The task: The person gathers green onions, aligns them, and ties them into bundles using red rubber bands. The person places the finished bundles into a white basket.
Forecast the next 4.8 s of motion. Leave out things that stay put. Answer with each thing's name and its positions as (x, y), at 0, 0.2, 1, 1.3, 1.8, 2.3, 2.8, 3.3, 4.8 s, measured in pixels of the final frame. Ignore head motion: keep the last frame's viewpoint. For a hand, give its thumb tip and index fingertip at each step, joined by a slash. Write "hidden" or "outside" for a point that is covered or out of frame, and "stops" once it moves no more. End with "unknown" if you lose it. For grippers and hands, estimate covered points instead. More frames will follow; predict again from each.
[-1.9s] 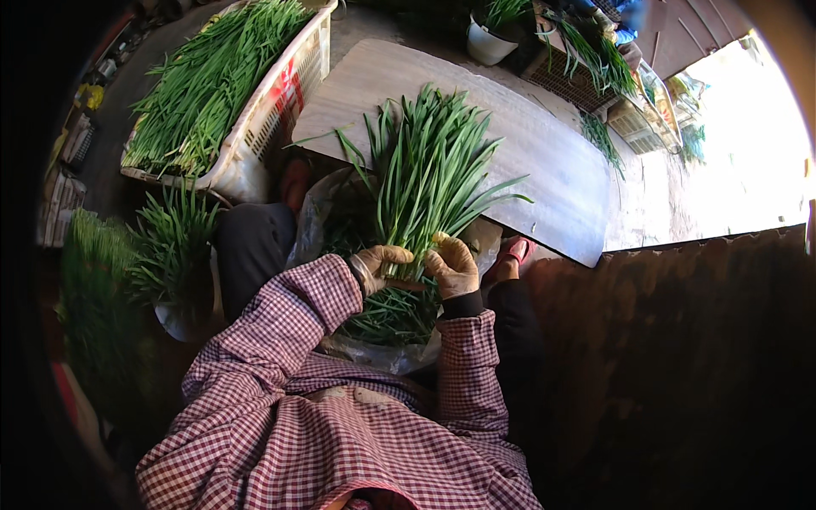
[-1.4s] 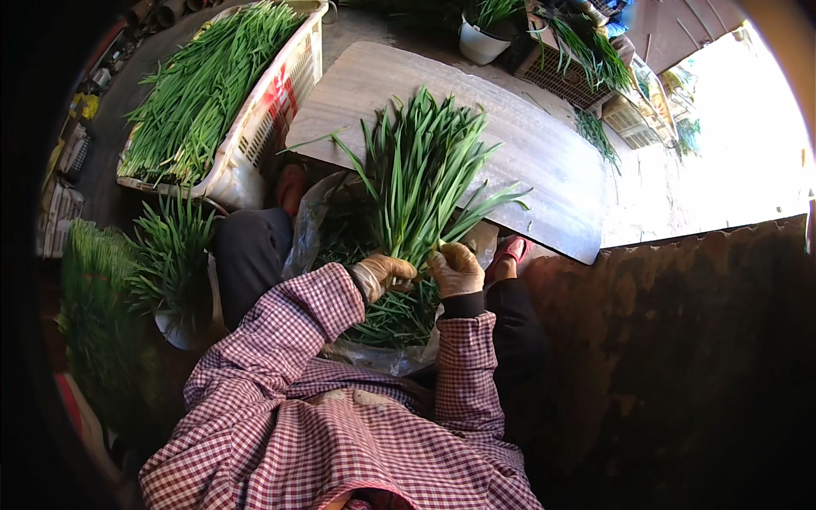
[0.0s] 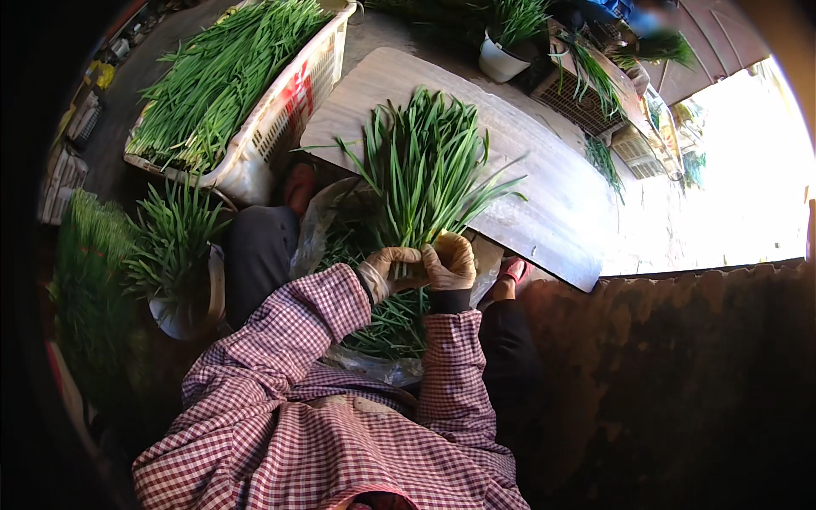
bunch of green onions: (423, 176) (426, 173) (415, 179) (420, 173) (423, 182) (421, 176) (432, 178) (434, 178) (439, 182)
left hand: (413, 253)/(422, 254) (409, 243)/(419, 248) (402, 227)/(418, 240) (404, 229)/(421, 238) (411, 233)/(421, 247) (424, 259)/(425, 256) (424, 258)/(428, 261) (430, 264)/(424, 256) (424, 269)/(412, 256)
right hand: (426, 248)/(442, 238) (418, 251)/(433, 243) (428, 288)/(432, 271) (405, 251)/(413, 239) (415, 303)/(421, 279) (420, 259)/(424, 246) (443, 246)/(445, 240) (420, 249)/(432, 231) (447, 242)/(447, 249)

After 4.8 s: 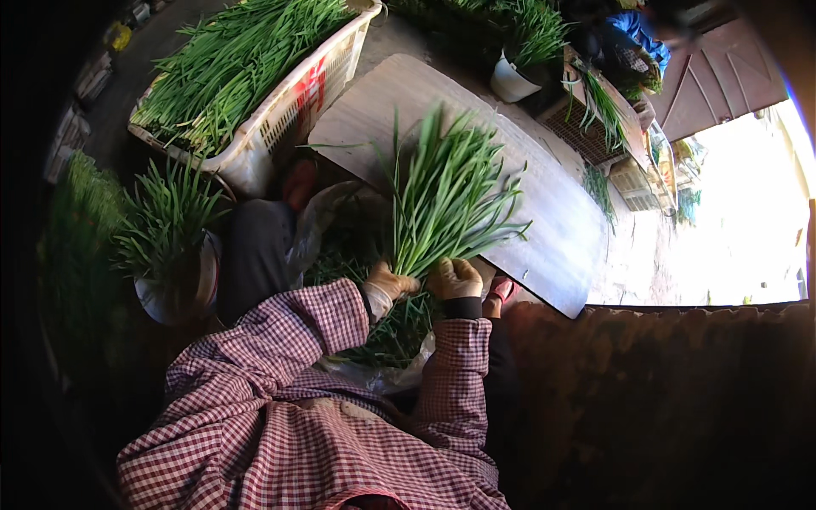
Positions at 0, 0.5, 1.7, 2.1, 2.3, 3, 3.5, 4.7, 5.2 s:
bunch of green onions: (444, 198) (436, 194) (439, 201) (439, 196) (437, 191) (437, 197) (445, 179) (518, 189) (513, 189)
left hand: (419, 281)/(408, 267) (418, 273)/(415, 272) (411, 275)/(411, 277) (402, 261)/(408, 262) (402, 253)/(408, 257) (385, 249)/(384, 224) (417, 242)/(408, 211) (512, 186)/(478, 161) (452, 195)/(453, 182)
right hand: (445, 258)/(444, 264) (426, 311)/(416, 310) (432, 274)/(433, 273) (456, 289)/(448, 266) (383, 325)/(380, 304) (446, 249)/(420, 239) (448, 231)/(426, 224) (534, 211)/(534, 213) (486, 311)/(482, 303)

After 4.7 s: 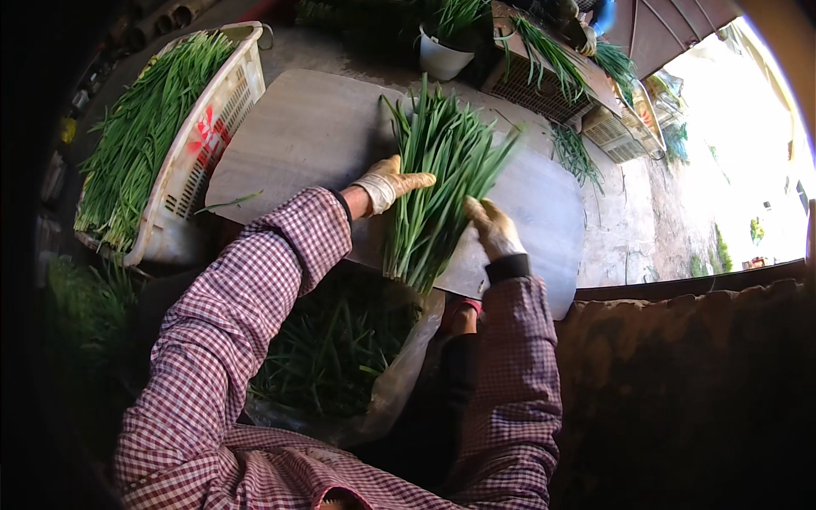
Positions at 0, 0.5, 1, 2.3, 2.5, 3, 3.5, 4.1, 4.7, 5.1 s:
bunch of green onions: (436, 182) (428, 185) (430, 172) (435, 168) (436, 167) (440, 171) (436, 165) (439, 173) stops
left hand: (431, 180)/(393, 159) (351, 217)/(353, 198) (442, 252)/(460, 236) (380, 249)/(373, 238) (376, 255)/(363, 251) (381, 260)/(371, 260) (298, 337)/(310, 323) (220, 303)/(224, 264) (218, 298)/(222, 275) (220, 297)/(223, 274)
right hand: (469, 202)/(476, 202) (428, 344)/(424, 334) (433, 277)/(434, 271) (406, 220)/(402, 191) (406, 218)/(402, 192) (390, 231)/(393, 192) (391, 227)/(393, 177) (358, 138)/(357, 131) (331, 184)/(324, 180) (406, 203)/(396, 194)

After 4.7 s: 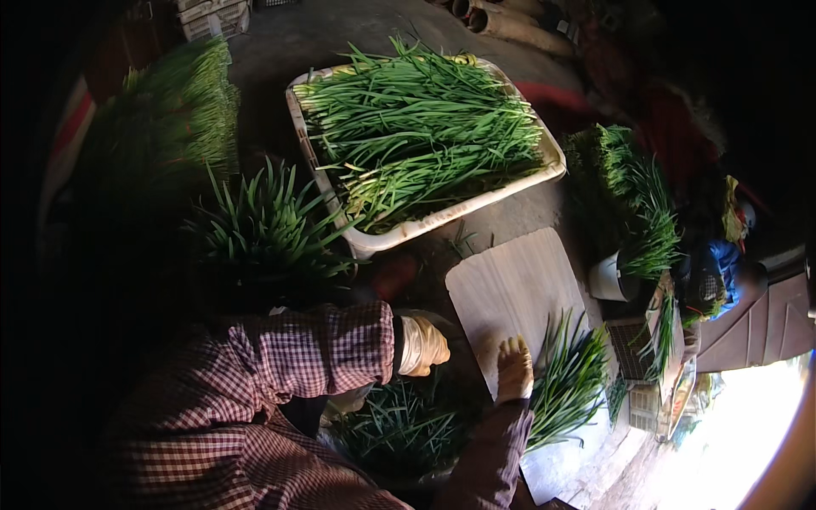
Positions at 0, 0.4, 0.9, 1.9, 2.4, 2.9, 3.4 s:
bunch of green onions: hidden hidden hidden (445, 179) (421, 172) (454, 181) (479, 287)
left hand: (424, 369)/(434, 353) (420, 366)/(430, 349) (347, 209)/(374, 180) (363, 201)/(378, 167) (366, 167)/(360, 159) (391, 261)/(396, 199) (389, 372)/(404, 328)
right hand: (523, 348)/(516, 336) (542, 393)/(538, 379) (522, 336)/(513, 326) (394, 220)/(407, 210) (385, 203)/(362, 208) (417, 209)/(404, 193) (469, 338)/(445, 322)

